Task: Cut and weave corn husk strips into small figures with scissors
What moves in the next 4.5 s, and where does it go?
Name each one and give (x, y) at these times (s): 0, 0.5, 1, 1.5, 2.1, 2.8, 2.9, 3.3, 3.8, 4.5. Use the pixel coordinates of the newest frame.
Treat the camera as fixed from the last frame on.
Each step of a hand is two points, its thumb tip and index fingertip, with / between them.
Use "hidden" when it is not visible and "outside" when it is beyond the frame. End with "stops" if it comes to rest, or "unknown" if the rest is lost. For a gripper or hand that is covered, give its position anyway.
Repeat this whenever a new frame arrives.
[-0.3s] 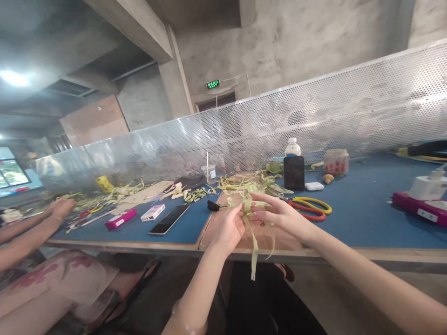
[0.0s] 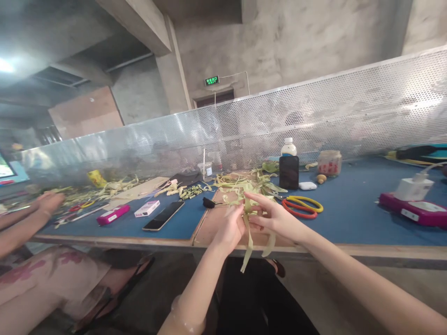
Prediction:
pale green woven corn husk figure: (248, 207) (247, 201) (249, 197) (250, 199) (253, 199) (253, 199) (253, 199) (253, 198) (253, 200) (253, 207)
left hand: (248, 205)/(255, 198) (239, 202)/(243, 191) unknown
right hand: (255, 219)/(247, 194) (254, 211)/(245, 182) (254, 214)/(247, 179) (256, 212)/(252, 182) (250, 212)/(253, 183) (255, 212)/(257, 184) (255, 211)/(257, 184) (257, 210)/(259, 182) (258, 213)/(254, 183) (261, 215)/(249, 191)

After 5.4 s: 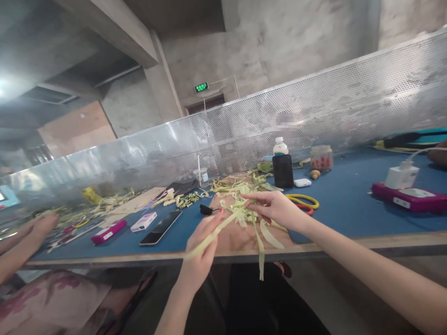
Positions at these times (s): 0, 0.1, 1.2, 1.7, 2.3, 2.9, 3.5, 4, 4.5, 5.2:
left hand: (222, 233)/(225, 215) (217, 229)/(222, 215) (247, 223)/(242, 218) (249, 224)/(244, 208) (251, 226)/(239, 204) (245, 223)/(242, 207) (244, 229)/(246, 217) (252, 228)/(249, 221) (241, 222)/(242, 216) (242, 225)/(240, 218)
right hand: (250, 208)/(241, 197) (248, 207)/(239, 197) (244, 212)/(231, 202) (243, 213)/(232, 204) (242, 211)/(233, 203) (254, 243)/(236, 202) (250, 213)/(240, 206) (243, 212)/(236, 211) (241, 216)/(241, 218) (249, 221)/(250, 227)

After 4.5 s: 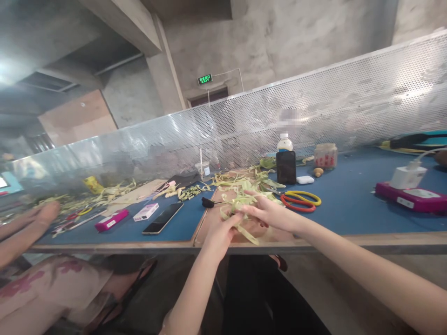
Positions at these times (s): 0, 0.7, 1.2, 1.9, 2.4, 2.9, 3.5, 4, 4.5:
pale green woven corn husk figure: (243, 205) (241, 208) (245, 214) (243, 212) (243, 210) (246, 205) (246, 207) (241, 211) (238, 211)
left hand: (243, 215)/(244, 209) (244, 218)/(242, 211) (245, 225)/(246, 218) (247, 222)/(242, 207) (241, 222)/(238, 208) (241, 223)/(239, 209) (244, 225)/(242, 212) (245, 224)/(241, 210) (248, 226)/(242, 210)
right hand: (244, 209)/(242, 211) (251, 214)/(252, 220) (242, 209)/(241, 207) (241, 209)/(242, 209) (249, 206)/(253, 210) (262, 193)/(260, 196) (259, 186)/(249, 191) (253, 214)/(252, 218) (246, 212)/(247, 216)

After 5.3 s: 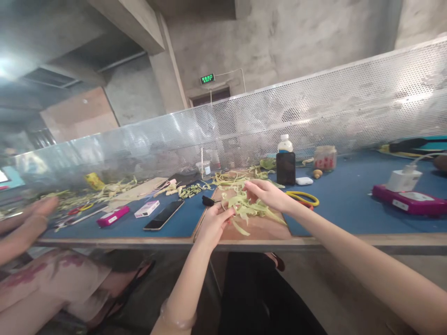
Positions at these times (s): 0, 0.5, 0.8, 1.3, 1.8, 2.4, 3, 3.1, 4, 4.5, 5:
left hand: (236, 208)/(236, 203) (238, 210)/(240, 203) (240, 213)/(241, 204) (245, 222)/(241, 202) (243, 225)/(242, 202) (234, 207)/(241, 210) (229, 201)/(228, 208) (229, 200)/(228, 205) (242, 215)/(239, 206) (226, 221)/(228, 204) (231, 226)/(236, 216)
right hand: (246, 182)/(244, 193) (245, 217)/(238, 214) (248, 219)/(236, 215) (254, 217)/(236, 199) (257, 212)/(238, 190) (259, 209)/(239, 186) (260, 212)/(239, 186) (259, 212)/(238, 184) (260, 207)/(240, 180) (262, 206)/(241, 180) (261, 204)/(241, 177)

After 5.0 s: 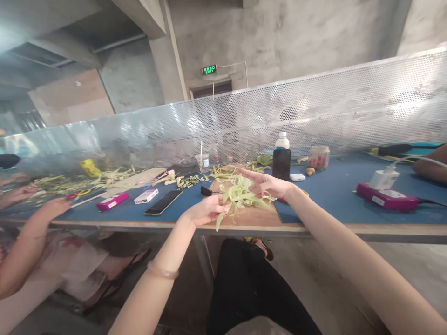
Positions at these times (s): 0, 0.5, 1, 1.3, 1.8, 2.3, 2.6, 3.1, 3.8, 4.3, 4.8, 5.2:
pale green woven corn husk figure: (238, 194) (239, 193) (242, 191) (243, 193) (242, 201) (244, 205) (246, 206) (244, 199) stops
left hand: (228, 211)/(233, 203) (228, 193)/(232, 198) (225, 194)/(220, 199) (228, 196)/(226, 199) (236, 193)/(249, 200) (231, 187)/(258, 204) (242, 194)/(258, 202) (237, 195)/(248, 200) (236, 198)/(244, 202) (235, 197)/(241, 203) (247, 211)/(248, 210) (246, 213)/(248, 211)
right hand: (256, 193)/(239, 169) (255, 192)/(238, 168) (260, 190)/(244, 166) (261, 191)/(244, 167) (256, 193)/(233, 181) (253, 197)/(231, 191) (248, 199)/(232, 192) (257, 203)/(258, 207) (257, 205)/(256, 208) (261, 204)/(260, 207) (261, 201)/(260, 205) (263, 200)/(261, 203)

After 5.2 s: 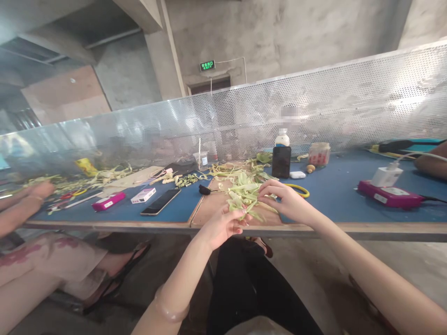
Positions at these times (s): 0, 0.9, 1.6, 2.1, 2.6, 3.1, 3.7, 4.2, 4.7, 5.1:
left hand: (245, 213)/(247, 210) (247, 201)/(246, 197) (239, 198)/(240, 195) (242, 200)/(242, 197) (241, 201)/(245, 197) (242, 204)/(246, 200) (247, 207)/(250, 201) (243, 204)/(244, 198) (243, 200)/(242, 193) (238, 180)/(238, 177)
right hand: (262, 199)/(260, 202) (240, 213)/(242, 217) (247, 213)/(242, 215) (245, 214)/(239, 223) (244, 214)/(239, 212) (250, 210)/(245, 206) (257, 216)/(246, 208) (254, 217)/(248, 210) (253, 213)/(248, 211) (247, 193)/(243, 192)

